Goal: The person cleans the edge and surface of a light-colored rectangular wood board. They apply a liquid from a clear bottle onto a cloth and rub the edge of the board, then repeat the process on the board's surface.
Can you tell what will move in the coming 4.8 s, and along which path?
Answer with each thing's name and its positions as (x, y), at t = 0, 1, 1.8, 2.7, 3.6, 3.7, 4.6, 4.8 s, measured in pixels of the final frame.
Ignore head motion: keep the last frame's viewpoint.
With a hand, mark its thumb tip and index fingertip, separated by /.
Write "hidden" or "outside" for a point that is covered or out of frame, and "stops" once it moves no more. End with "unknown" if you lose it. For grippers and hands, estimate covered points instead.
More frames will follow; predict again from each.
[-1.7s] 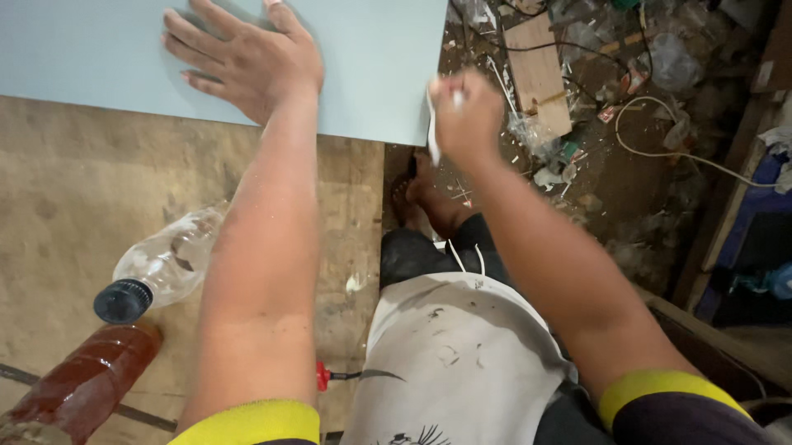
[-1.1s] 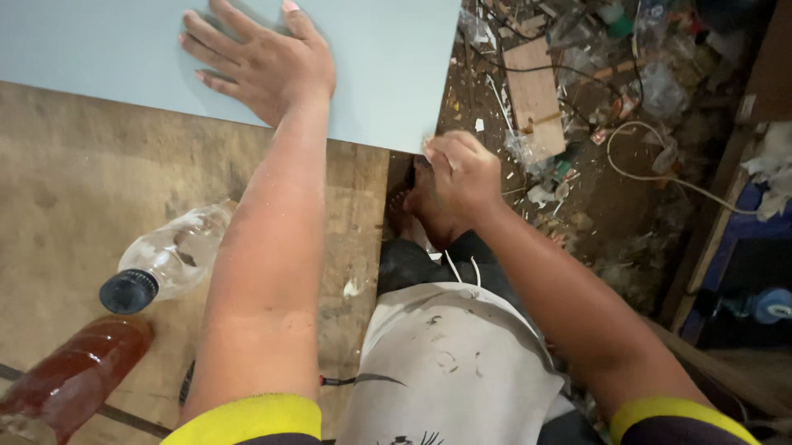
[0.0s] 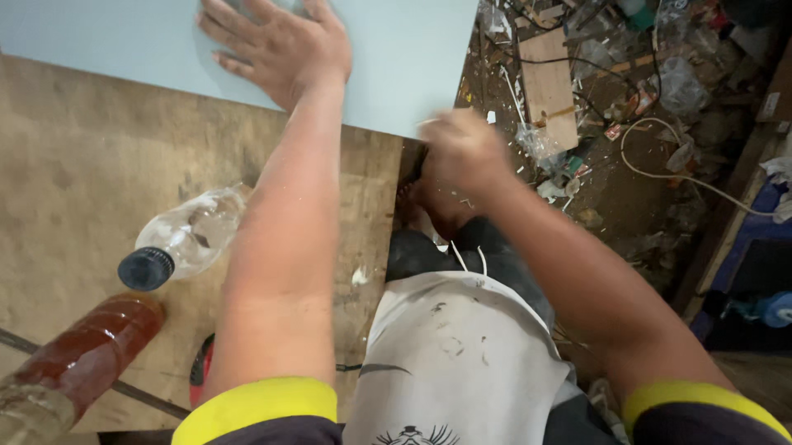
small white cloth: (429, 124) (444, 110) (442, 129) (459, 56) outside (450, 65) outside (443, 52)
left hand: outside (433, 140)/(381, 65) (427, 140)/(363, 77) (162, 10)/(166, 51) (172, 13)/(106, 56) (179, 14)/(111, 53) (178, 7)/(111, 49) (182, 8)/(116, 50)
right hand: (429, 128)/(422, 130) (444, 108)/(441, 106) (442, 125)/(439, 124) (453, 44)/(455, 49) outside (453, 32)/(451, 40) outside (449, 42)/(448, 51)

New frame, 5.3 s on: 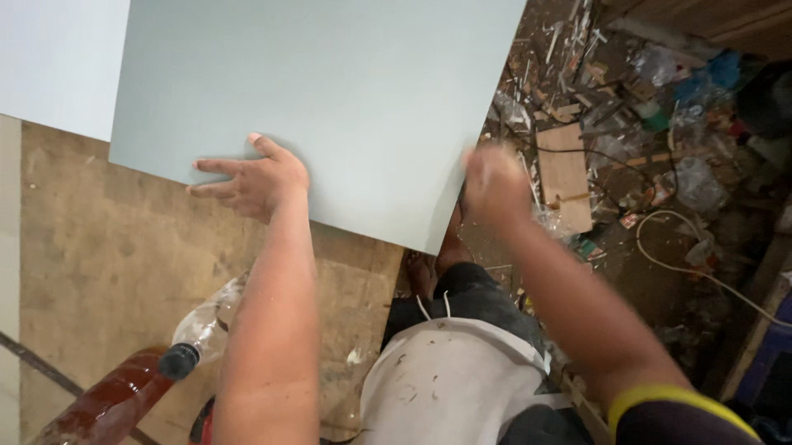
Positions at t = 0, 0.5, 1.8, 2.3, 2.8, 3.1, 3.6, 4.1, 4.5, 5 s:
small white cloth: (475, 171) (466, 191) (458, 215) (446, 212) (438, 236) (437, 247) (473, 149) (467, 174) (475, 160) (464, 182)
left hand: (254, 140)/(197, 168) (250, 142)/(194, 170) (249, 145)/(194, 170) (264, 168)/(255, 170) (248, 131)/(217, 163) unknown
right hand: (472, 164)/(473, 170) (463, 185)/(464, 191) (459, 194)/(462, 195) (444, 204)/(443, 202) (432, 229)/(434, 238) (428, 244)/(433, 253) (468, 140)/(469, 145) (461, 159)/(476, 149) (475, 137)/(479, 139) (467, 165)/(469, 175)

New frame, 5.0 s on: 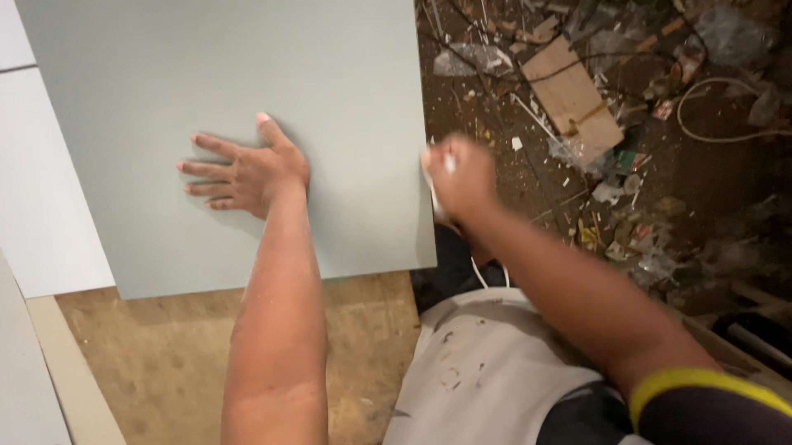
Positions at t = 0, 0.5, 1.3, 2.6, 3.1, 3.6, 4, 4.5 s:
small white cloth: (434, 177) (437, 186) (436, 120) (438, 166) (442, 171) (443, 173) (441, 176) (437, 157)
right hand: (430, 160)/(438, 167) (425, 169)/(432, 172) (421, 81)/(425, 81) (428, 161)/(440, 172) (434, 162)/(449, 169) (439, 151)/(448, 161) (437, 155)/(449, 159) (433, 130)/(446, 140)

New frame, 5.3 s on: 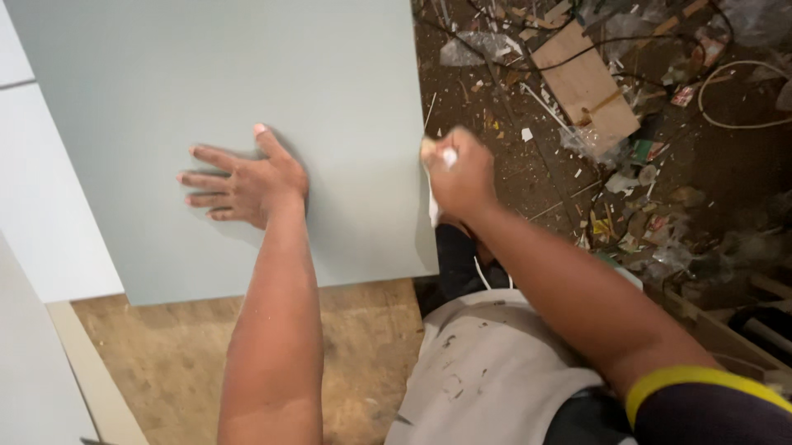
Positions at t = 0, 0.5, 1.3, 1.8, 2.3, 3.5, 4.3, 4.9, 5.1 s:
small white cloth: (436, 177) (428, 135) (436, 188) (436, 187) (442, 237) (397, 128) outside (313, 103) outside
left hand: (260, 130)/(195, 155) (254, 130)/(189, 157) (255, 129)/(190, 157) (260, 132)/(197, 157) (260, 132)/(195, 155) (260, 134)/(195, 158) (247, 135)/(187, 158) (234, 155)/(202, 159) (268, 146)/(203, 162)
right hand: (429, 156)/(440, 159) (423, 95)/(435, 107) (430, 158)/(446, 174) (427, 161)/(441, 168) (433, 213)/(444, 217) (418, 130)/(410, 144) outside/(379, 10) (297, 106)/(305, 113) outside

